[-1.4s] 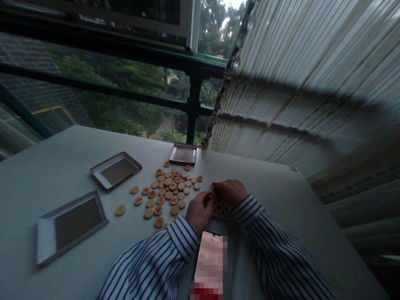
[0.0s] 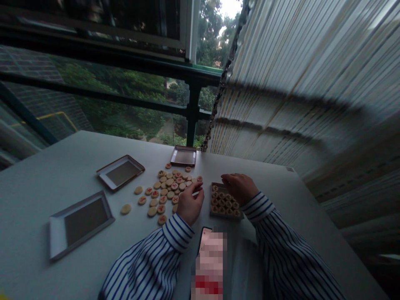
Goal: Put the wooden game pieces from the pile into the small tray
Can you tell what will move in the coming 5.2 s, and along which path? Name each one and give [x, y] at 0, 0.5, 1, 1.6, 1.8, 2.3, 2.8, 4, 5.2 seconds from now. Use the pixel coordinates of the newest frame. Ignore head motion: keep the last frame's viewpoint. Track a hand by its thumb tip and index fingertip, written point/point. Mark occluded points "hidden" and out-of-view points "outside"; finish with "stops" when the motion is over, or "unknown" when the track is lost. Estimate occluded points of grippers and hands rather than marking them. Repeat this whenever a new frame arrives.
round wooden piece with dark character: hidden hidden hidden hidden hidden hidden [159, 174] [168, 182] [209, 185]
left hand: [203, 190]/[203, 183] [188, 191]/[189, 186] [161, 176]/[160, 170] [162, 176]/[161, 169] [162, 176]/[161, 169] [162, 175]/[161, 169] [162, 174]/[162, 167] [177, 179]/[174, 170] [212, 188]/[210, 179]
right hand: [225, 181]/[222, 178] [217, 181]/[214, 179] [202, 182]/[199, 181] [180, 183]/[178, 179] [178, 183]/[177, 179] unknown

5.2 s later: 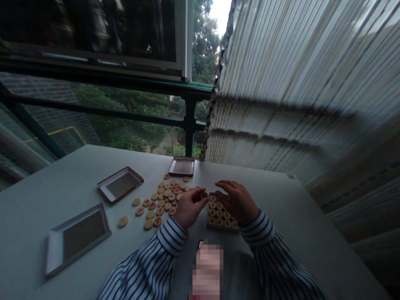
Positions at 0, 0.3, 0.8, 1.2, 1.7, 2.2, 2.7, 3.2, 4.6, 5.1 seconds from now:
round wooden piece with dark character: [205, 195] [207, 196] [207, 198] [209, 197] [207, 198] [216, 193] [220, 197] hidden hidden hidden
left hand: [208, 198]/[206, 189] [210, 200]/[208, 191] [210, 202]/[207, 197] [208, 198]/[209, 194] [207, 197]/[207, 196] [206, 198]/[205, 196] [208, 206]/[211, 200] stops
right hand: [218, 193]/[215, 185] [220, 188]/[217, 181] [216, 196]/[211, 191] [212, 201]/[209, 197] [209, 204]/[207, 198] [217, 197]/[216, 192] [220, 198]/[221, 196] [220, 199]/[224, 201] stops

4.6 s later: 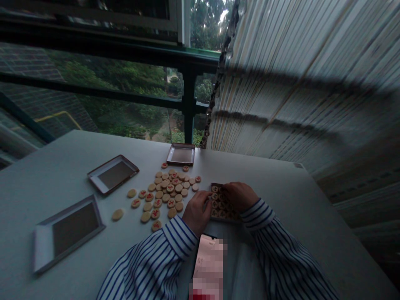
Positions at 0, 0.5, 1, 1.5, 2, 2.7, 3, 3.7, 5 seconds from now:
round wooden piece with red character: hidden hidden hidden hidden hidden [164, 185] [167, 188] [172, 188] hidden
left hand: [210, 201]/[214, 194] [210, 201]/[215, 194] [209, 199]/[213, 192] [176, 181]/[178, 175] [161, 183]/[164, 177] [165, 186]/[169, 178] [171, 189]/[173, 179] [174, 190]/[176, 183] [164, 188]/[164, 180]
right hand: [225, 190]/[225, 193] [224, 191]/[223, 193] [224, 187]/[224, 188] [218, 183]/[216, 179] [182, 190]/[181, 185] [177, 188]/[178, 187] [174, 185]/[176, 185] [174, 185]/[175, 184] [187, 194]/[189, 191]

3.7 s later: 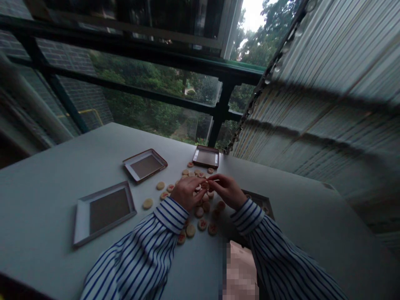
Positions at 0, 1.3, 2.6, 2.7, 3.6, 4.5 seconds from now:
left hand: [206, 188]/[208, 181] [192, 185]/[193, 177] [199, 190]/[199, 182] [199, 190]/[199, 181] [174, 175]/[173, 171] [175, 177]/[173, 177]
right hand: [208, 182]/[207, 182] [215, 196]/[216, 193] [216, 199]/[219, 195] [216, 199]/[218, 194] [218, 192]/[217, 190] [202, 183]/[203, 183]

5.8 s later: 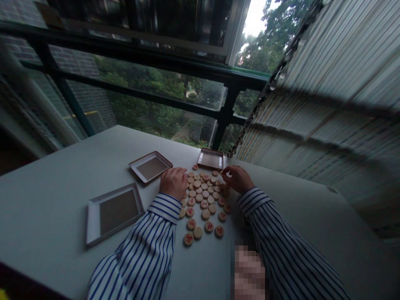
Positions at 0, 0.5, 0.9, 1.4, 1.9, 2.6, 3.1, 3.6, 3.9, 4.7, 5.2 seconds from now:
left hand: [186, 175]/[187, 171] [188, 177]/[189, 173] [193, 178]/[195, 174] [202, 183]/[202, 175] [206, 184]/[206, 176] [205, 184]/[203, 174] [189, 175]/[189, 170] [195, 184]/[195, 178] [199, 187]/[199, 184] [198, 179]/[200, 176] [200, 174]/[200, 172]
right hand: [223, 175]/[223, 175] [221, 178]/[221, 178] [213, 181]/[213, 180] [213, 175]/[212, 176] [210, 177]/[208, 178] [220, 185]/[217, 184] [234, 194]/[231, 193] [235, 196]/[233, 196] [235, 196]/[232, 196] [229, 186]/[228, 186] [220, 178]/[216, 178]

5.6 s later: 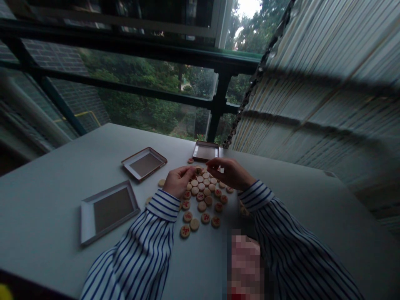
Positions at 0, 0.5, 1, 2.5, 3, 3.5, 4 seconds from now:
round wooden piece with dark character: [198, 171] [198, 173] [195, 192] [193, 202] stops
left hand: [196, 168]/[198, 170] [198, 169]/[199, 170] [176, 160]/[178, 161] [184, 168]/[186, 166] [182, 168]/[184, 165] [170, 167]/[173, 164] [180, 172]/[183, 169]
right hand: [210, 170]/[206, 168] [202, 177]/[198, 173] [199, 197]/[198, 190] [202, 171]/[203, 170] [204, 165]/[206, 164] [206, 165]/[206, 167] [205, 171]/[206, 171]

